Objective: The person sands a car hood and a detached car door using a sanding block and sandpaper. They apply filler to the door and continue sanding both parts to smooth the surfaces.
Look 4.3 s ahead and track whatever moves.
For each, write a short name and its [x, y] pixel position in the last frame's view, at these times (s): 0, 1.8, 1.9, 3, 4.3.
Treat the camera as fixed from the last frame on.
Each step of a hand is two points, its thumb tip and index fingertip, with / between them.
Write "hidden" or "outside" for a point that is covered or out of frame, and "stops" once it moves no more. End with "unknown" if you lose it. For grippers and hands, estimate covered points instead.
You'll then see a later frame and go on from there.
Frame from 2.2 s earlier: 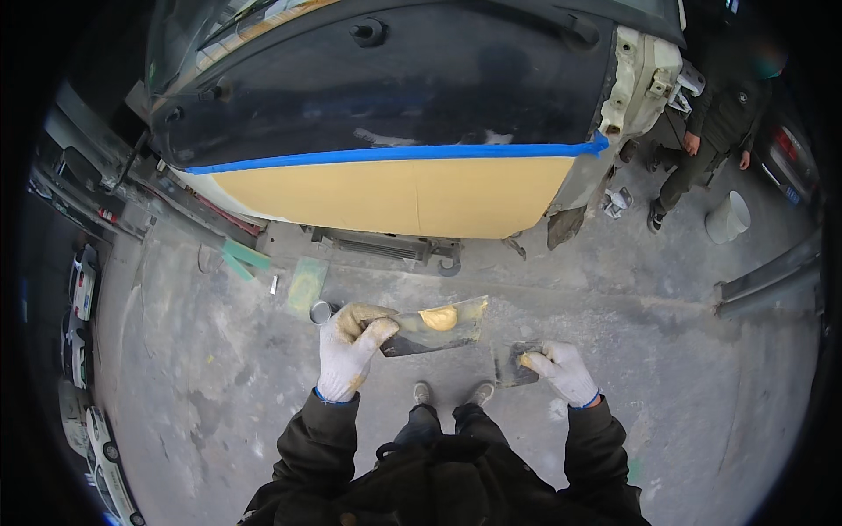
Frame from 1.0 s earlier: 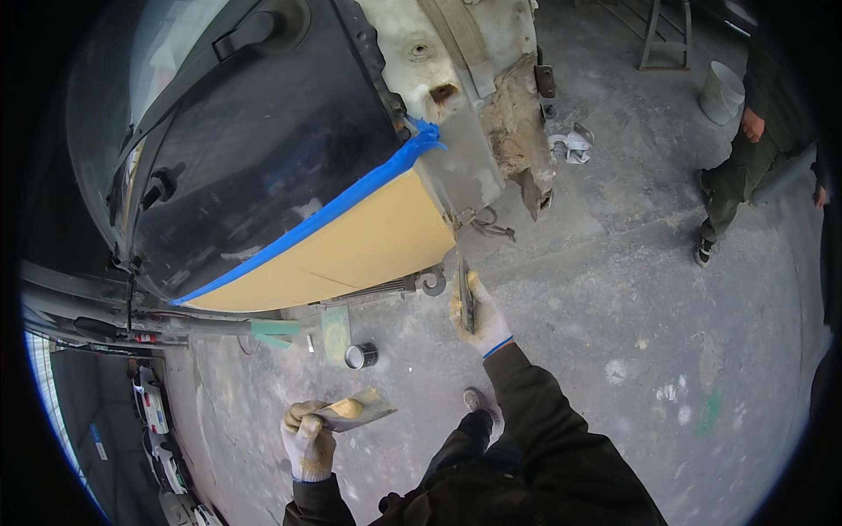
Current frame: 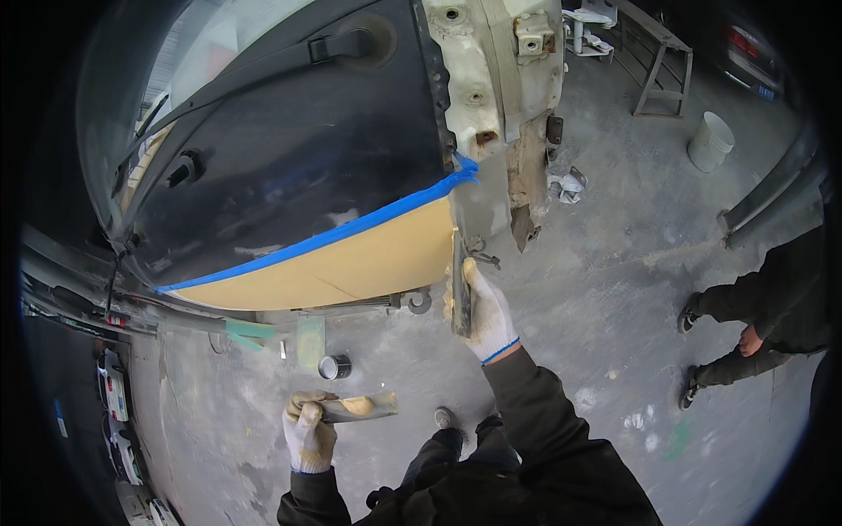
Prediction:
long metal putty spreader: [358, 408] [308, 422] [297, 423] [320, 469] [294, 456]
short dark metal putty scraper: [460, 284] [322, 404] [326, 412] [303, 435] [333, 414]
left hand: [310, 409]/[317, 399] [273, 413]/[277, 405] [262, 414]/[267, 407] [293, 442]/[298, 442] [274, 457]/[285, 444]
right hand: [473, 259]/[453, 270] [334, 413]/[330, 401] [335, 411]/[332, 399] [298, 435]/[299, 430] [332, 423]/[336, 412]

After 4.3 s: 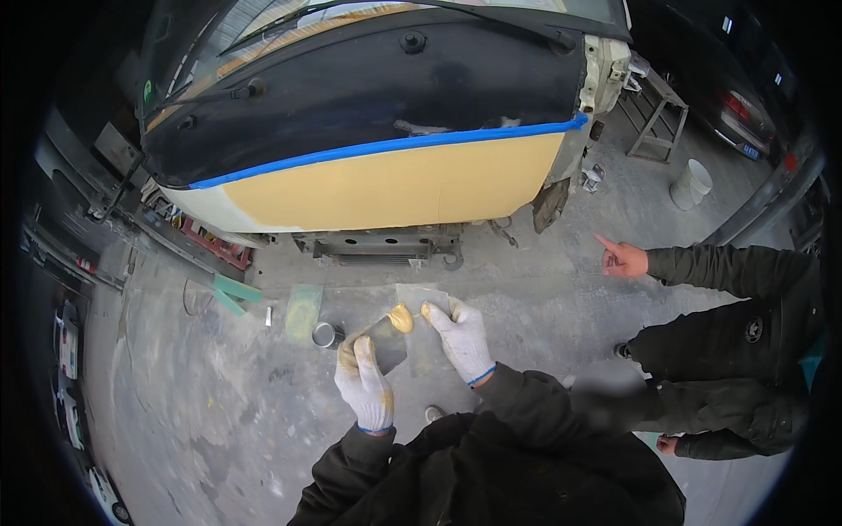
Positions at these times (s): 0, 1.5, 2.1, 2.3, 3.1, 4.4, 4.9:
long metal putty spreader: [383, 342] [444, 343] [423, 291] [417, 289] [406, 295] [226, 444] [180, 437]
short dark metal putty scraper: [424, 304] [476, 328] [502, 275] [488, 261] [506, 240] [260, 426] [187, 428]
left hand: [361, 340]/[367, 332] [424, 324]/[426, 323] [395, 268]/[392, 271] [391, 265]/[388, 270] [379, 273]/[375, 279] [218, 444]/[218, 432] [183, 443]/[178, 434]
right hand: [425, 309]/[423, 305] [476, 332]/[466, 311] [511, 261]/[498, 262] [499, 247]/[486, 242] [509, 234]/[496, 218] [252, 411]/[258, 410] [179, 415]/[181, 412]

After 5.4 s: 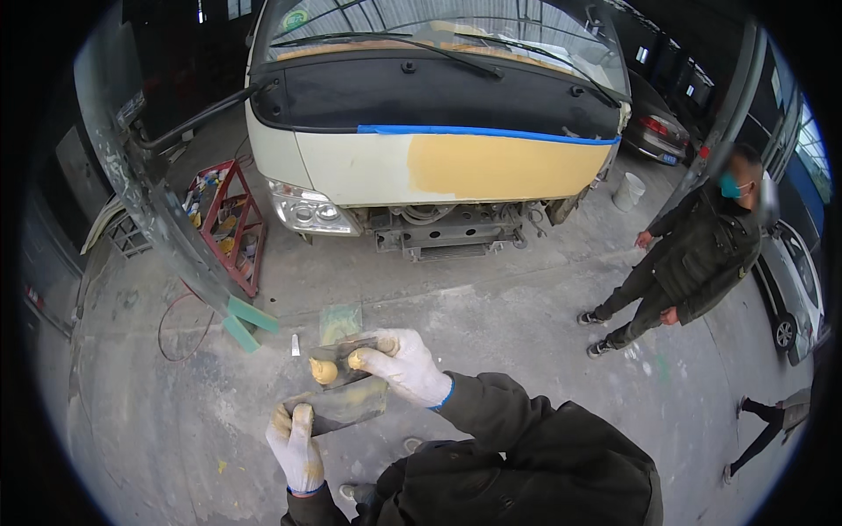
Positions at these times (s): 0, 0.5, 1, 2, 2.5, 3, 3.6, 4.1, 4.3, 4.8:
long metal putty spreader: [338, 406] [269, 419] [253, 396] [259, 395] [267, 382] [238, 366] [246, 366] [224, 384] [210, 392] [191, 414]
short dark metal putty scraper: [349, 360] [329, 436] [317, 456] [319, 438] [326, 435] [403, 451] [460, 455] [299, 391] [264, 384] [205, 410]
left hand: [298, 411]/[303, 404] [242, 389]/[250, 389] [227, 386]/[237, 375] [243, 398]/[244, 384] [246, 384]/[248, 375] [203, 369]/[208, 366] [215, 364]/[222, 354] [193, 384]/[199, 377] [189, 392]/[194, 382] [190, 422]/[188, 410]
right hand: [348, 358]/[335, 341] [319, 445]/[321, 420] [317, 443]/[329, 437] [313, 421]/[330, 420] [327, 420]/[340, 414] outside [475, 436]/[475, 442] [298, 376]/[302, 368] [257, 368]/[264, 365] [199, 389]/[204, 390]

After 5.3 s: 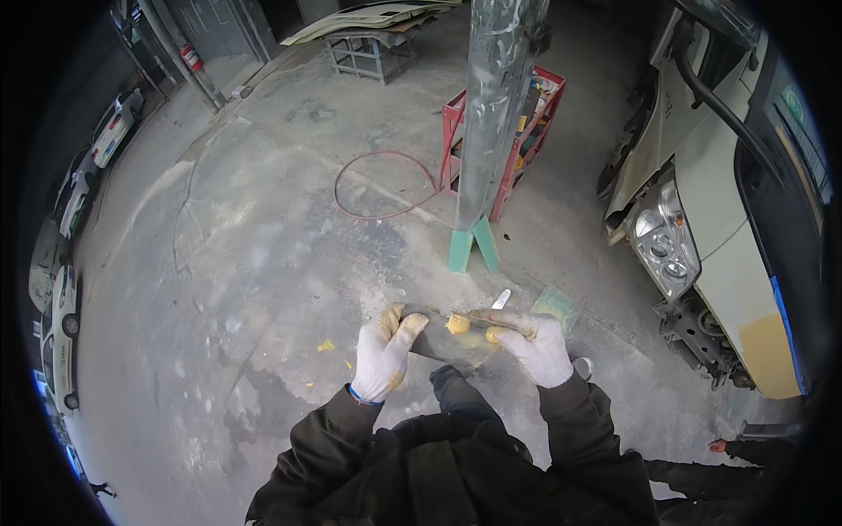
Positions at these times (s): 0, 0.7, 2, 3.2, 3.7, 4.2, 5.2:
long metal putty spreader: [447, 338] [347, 198] [293, 146] [351, 20] [369, 10] [418, 4] [399, 9]
short dark metal putty scraper: [500, 320] [462, 230] [403, 181] [391, 36] [393, 33] outside [424, 6]
long green plastic spreader: [459, 251] [459, 251] [376, 155] [376, 25] [372, 25] stops
left hand: [421, 322]/[426, 317] [319, 191]/[325, 195] [277, 140]/[282, 146] [338, 18]/[340, 23] [358, 6]/[359, 12] [408, 3]/[411, 6] [389, 5]/[390, 9]
right hand: [491, 339]/[480, 321] [466, 229]/[464, 226] [413, 167]/[415, 170] [395, 29]/[393, 33] [397, 29]/[395, 32] outside [423, 7]/[420, 7]

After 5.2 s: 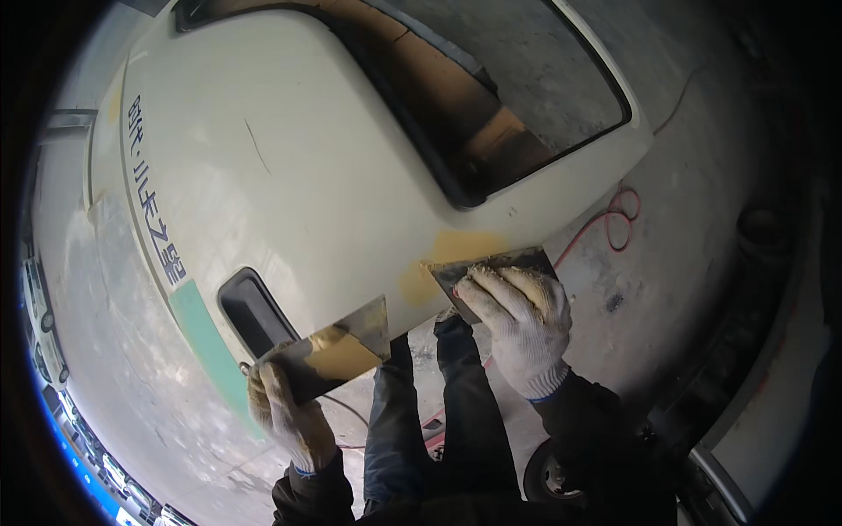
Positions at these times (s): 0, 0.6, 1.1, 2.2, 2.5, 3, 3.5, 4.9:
long metal putty spreader: [329, 352] [344, 376] [347, 376] [410, 385] [453, 369] [423, 338] [349, 361] [353, 369]
short dark metal putty scraper: [492, 279] [483, 267] [480, 291] [501, 331] [506, 357] [497, 355] [487, 263] [496, 285]
left hand: [262, 363]/[279, 349] [271, 379]/[293, 367] [271, 382]/[290, 371] [333, 372]/[352, 364] [401, 336]/[411, 334] [350, 314]/[368, 313] [270, 359]/[292, 350] [288, 362]/[283, 350]
right hand: [475, 310]/[465, 286] [467, 296]/[456, 268] [464, 313]/[451, 292] [507, 351]/[502, 329] [505, 375]/[489, 349] [483, 388]/[467, 380] [468, 294]/[459, 265] [484, 312]/[470, 295]

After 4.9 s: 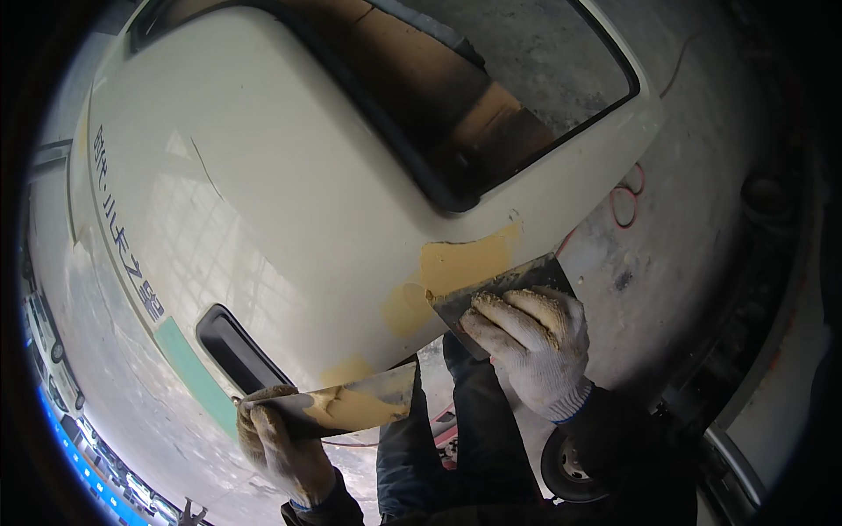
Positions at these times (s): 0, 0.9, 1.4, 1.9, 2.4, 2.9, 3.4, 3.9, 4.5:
long metal putty spreader: [345, 405] [361, 420] [462, 426] [512, 449] outside outside [385, 470] [376, 451] [379, 448]
short dark metal putty scraper: [500, 300] [525, 316] [549, 374] [543, 413] outside outside [548, 348] [507, 279] [531, 283]
left hand: [273, 405]/[267, 391] [273, 424]/[296, 408] [396, 427]/[408, 410] [497, 480]/[487, 448] outside outside [329, 502]/[334, 476] [311, 484]/[322, 459] [309, 480]/[319, 456]
right hand: [487, 331]/[469, 314] [516, 350]/[507, 334] [563, 386]/[548, 370] [560, 406]/[547, 400] outside outside [543, 375]/[523, 365] [498, 308]/[477, 281] [520, 309]/[502, 282]

